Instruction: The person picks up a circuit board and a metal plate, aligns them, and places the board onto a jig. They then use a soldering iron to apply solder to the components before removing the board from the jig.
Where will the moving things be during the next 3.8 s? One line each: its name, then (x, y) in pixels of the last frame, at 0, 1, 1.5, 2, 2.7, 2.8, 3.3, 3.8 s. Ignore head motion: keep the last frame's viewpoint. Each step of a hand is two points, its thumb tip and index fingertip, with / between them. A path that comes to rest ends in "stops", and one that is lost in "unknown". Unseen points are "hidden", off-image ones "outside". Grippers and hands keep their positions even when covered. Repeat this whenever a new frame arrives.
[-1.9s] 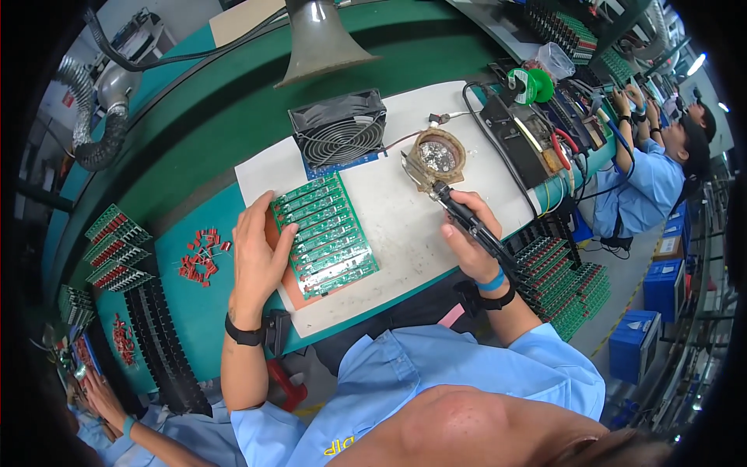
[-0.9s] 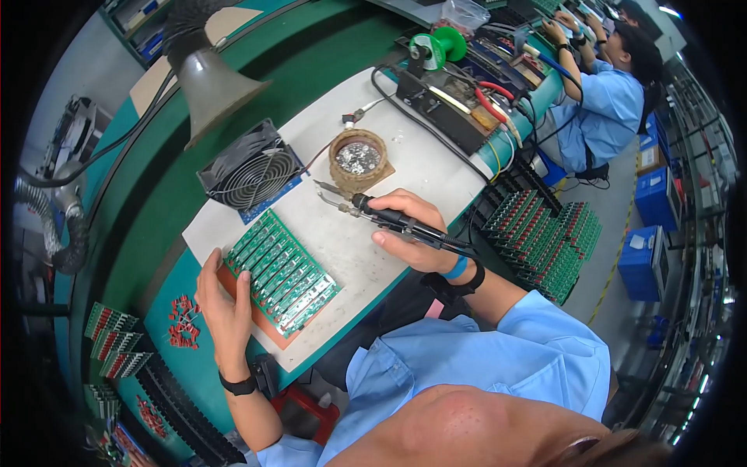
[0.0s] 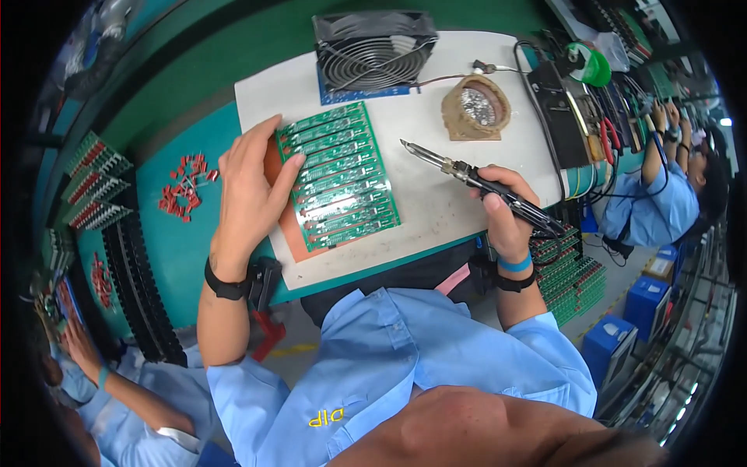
black soldering iron: (490, 189) (458, 196) (457, 197) (460, 198) (508, 193) (478, 196) (464, 203) (461, 203)
left hand: (295, 157)/(276, 119) (286, 152)/(265, 121) (280, 154)/(259, 122) (283, 153)/(259, 121) (287, 154)/(271, 122) (290, 154)/(276, 121) (295, 155)/(286, 121) (297, 154)/(289, 121)
right hand: (480, 202)/(477, 172) (444, 219)/(443, 182) (443, 219)/(443, 183) (444, 222)/(443, 184) (493, 210)/(515, 166) (461, 222)/(470, 178) (447, 224)/(449, 187) (443, 224)/(447, 185)

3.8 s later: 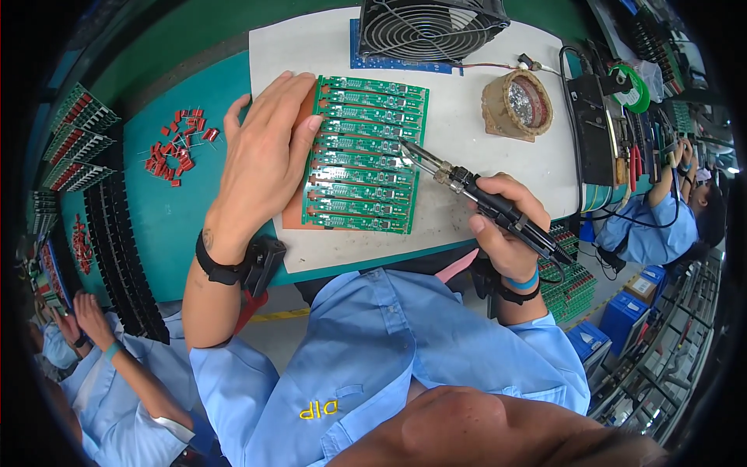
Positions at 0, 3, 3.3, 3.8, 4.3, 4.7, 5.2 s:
black soldering iron: (490, 202) (500, 184) (499, 176) (496, 171) (497, 171) (497, 172) (557, 177)
right hand: (467, 220)/(478, 180) (478, 206)/(486, 165) (479, 196)/(487, 156) (475, 192)/(482, 150) (476, 193)/(481, 150) (476, 193)/(482, 152) (537, 189)/(560, 161)

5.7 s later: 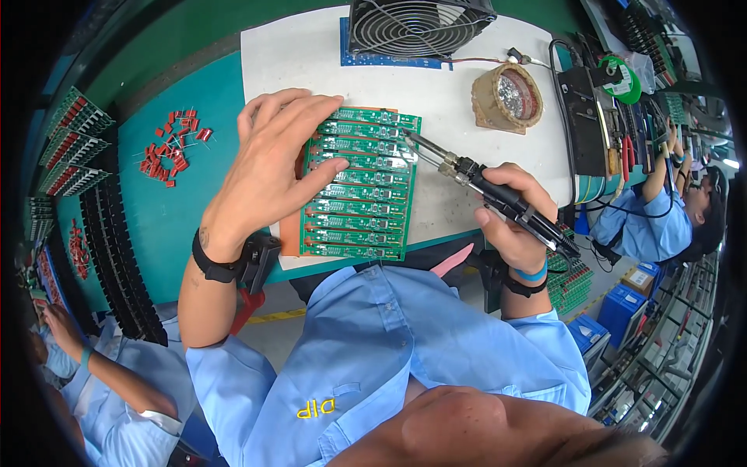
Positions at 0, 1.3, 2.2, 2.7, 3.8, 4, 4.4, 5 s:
black soldering iron: (493, 190) (487, 183) (551, 163) (549, 150) (538, 121) stops
green circuit board panel: (360, 183) hidden (350, 217) outside outside stops
green circuit board panel: (77, 181) (77, 181) (77, 181) (77, 181) (84, 127) (144, 100) (235, 59) (318, 123)
orange and silver metal jig plate: (324, 187) hidden (329, 204) (329, 204) (337, 178) (335, 174) (359, 201) (423, 158)
right hand: (476, 213)/(487, 170) (470, 206)/(475, 166) (536, 172)/(551, 147) (542, 173)/(553, 145) (297, 194)/(296, 112) (303, 208)/(284, 117) (352, 255)/(297, 220) (476, 154)/(476, 98)

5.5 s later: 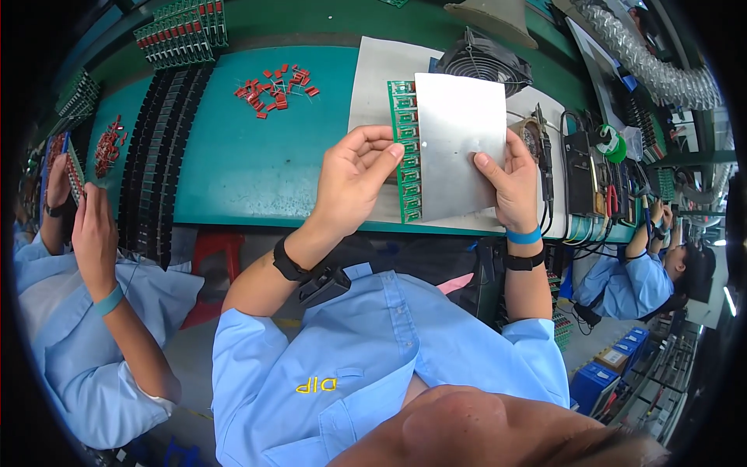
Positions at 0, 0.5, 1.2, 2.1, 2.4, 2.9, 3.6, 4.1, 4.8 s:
black soldering iron: (545, 158) (545, 158) (545, 158) (545, 158) (545, 158) (545, 158) (565, 199) (539, 188) (531, 175)
green circuit board panel: (411, 149) (428, 148) (478, 154) (435, 192) (430, 147) (430, 148) (439, 145) (426, 144) hidden
orange and silver metal jig plate: (460, 146) (472, 143) (505, 178) (432, 224) (411, 178) (421, 180) (431, 178) (433, 183) hidden
left hand: (397, 147)/(398, 132) (418, 149)/(417, 132) (440, 182)/(430, 151) (415, 191)/(423, 157) (419, 154)/(436, 103) (402, 163)/(427, 105) (412, 158)/(436, 110) (450, 152)/(459, 124) unknown
right hand: (475, 153)/(487, 121) (481, 153)/(489, 123) (490, 197)/(510, 181) (437, 262)/(446, 234) (408, 218)/(419, 185) (544, 191)/(529, 168) (558, 227)/(568, 204) (507, 219)/(521, 199) (502, 211)/(516, 189)

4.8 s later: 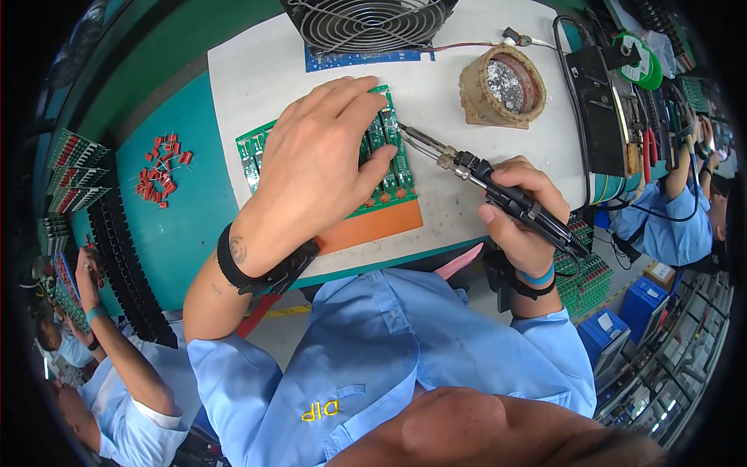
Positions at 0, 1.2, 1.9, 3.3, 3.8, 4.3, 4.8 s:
black soldering iron: (496, 189) (497, 200) (480, 189) (458, 193) (459, 194) (551, 170) (448, 203)
right hand: (477, 210)/(493, 176) (480, 221)/(497, 186) (469, 211)/(481, 177) (457, 213)/(468, 179) (458, 213)/(470, 178) (537, 192)/(567, 167) (459, 218)/(471, 186)

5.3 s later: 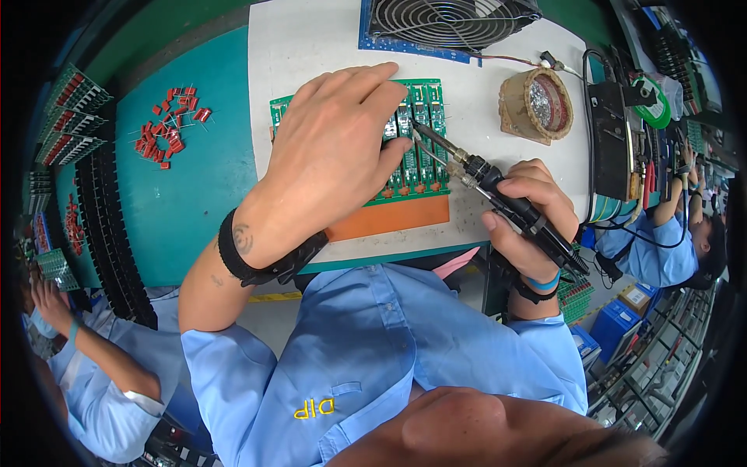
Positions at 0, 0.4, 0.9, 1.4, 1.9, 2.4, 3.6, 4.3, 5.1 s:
black soldering iron: (502, 195) (503, 197) (516, 205) (552, 203) (534, 199) (532, 210) (503, 192) (506, 191) (530, 210)
green circuit board panel: (363, 144) (363, 144) (366, 139) (382, 149) (347, 135) (331, 136) (360, 144) stops
orange and silver metal jig plate: (382, 202) (381, 201) (382, 199) (377, 196) (349, 185) (331, 191) (379, 204) stops
left hand: (393, 136)/(394, 92) (393, 136)/(394, 92) (385, 137)/(388, 93) (373, 136)/(377, 89) (348, 124)/(358, 79) (337, 121)/(345, 75) (390, 141)/(393, 95) (395, 140)/(395, 97) (391, 134)/(392, 90)
right hand: (482, 219)/(501, 185) (484, 219)/(501, 185) (496, 226)/(517, 194) (523, 194)/(558, 178) (516, 194)/(539, 176) (522, 204)/(545, 181) (485, 217)/(498, 178) (488, 221)/(502, 178) (509, 233)/(538, 194)

